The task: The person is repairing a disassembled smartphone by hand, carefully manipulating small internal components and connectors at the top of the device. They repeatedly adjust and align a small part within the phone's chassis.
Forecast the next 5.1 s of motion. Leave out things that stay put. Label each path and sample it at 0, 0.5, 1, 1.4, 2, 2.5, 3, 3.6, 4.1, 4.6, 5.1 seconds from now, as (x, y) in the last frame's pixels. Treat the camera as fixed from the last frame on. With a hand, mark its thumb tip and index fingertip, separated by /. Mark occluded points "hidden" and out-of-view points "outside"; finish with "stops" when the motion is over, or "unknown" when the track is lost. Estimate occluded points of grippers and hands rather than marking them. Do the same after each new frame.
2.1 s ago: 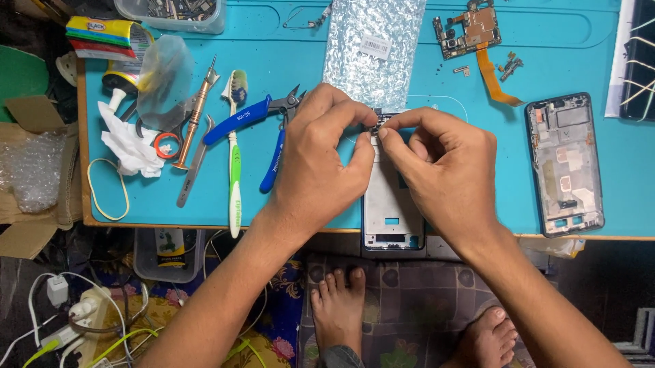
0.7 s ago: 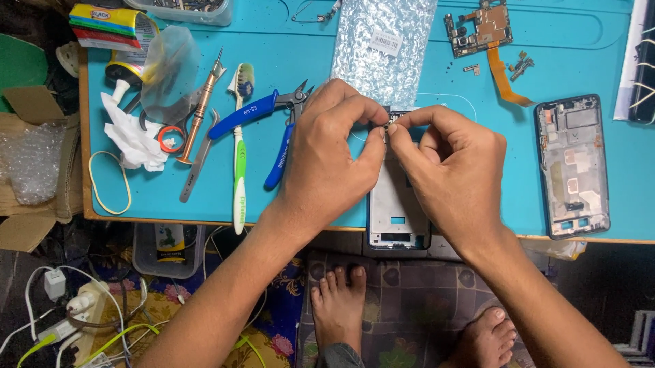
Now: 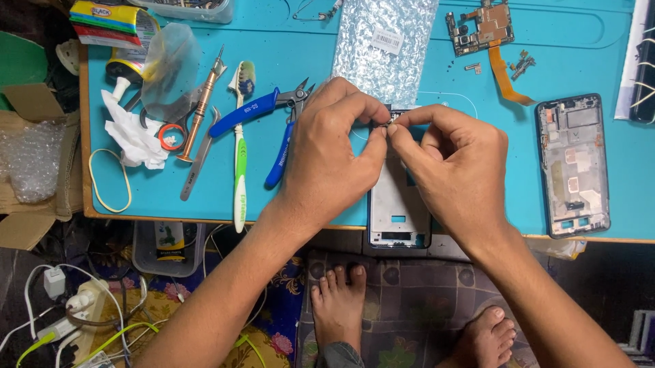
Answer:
right hand: (395, 126)/(394, 135) (398, 127)/(396, 137) (399, 127)/(400, 139) (407, 128)/(400, 118) (399, 123)/(398, 122) (400, 122)/(400, 125) (401, 126)/(401, 131) (397, 128)/(398, 126) (395, 127)/(398, 120) (397, 127)/(398, 130) (397, 128)/(399, 133)

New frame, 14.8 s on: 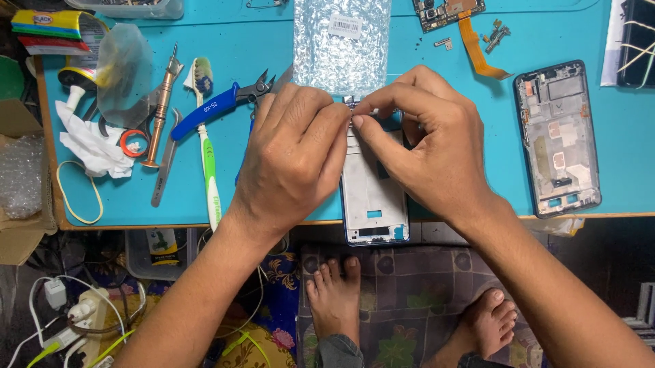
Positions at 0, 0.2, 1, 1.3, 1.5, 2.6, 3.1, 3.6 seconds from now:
right hand: (359, 116)/(359, 114) (360, 114)/(361, 119) (359, 124)/(359, 110) (361, 123)/(360, 118) (370, 127)/(361, 117) (363, 122)/(361, 122) stops

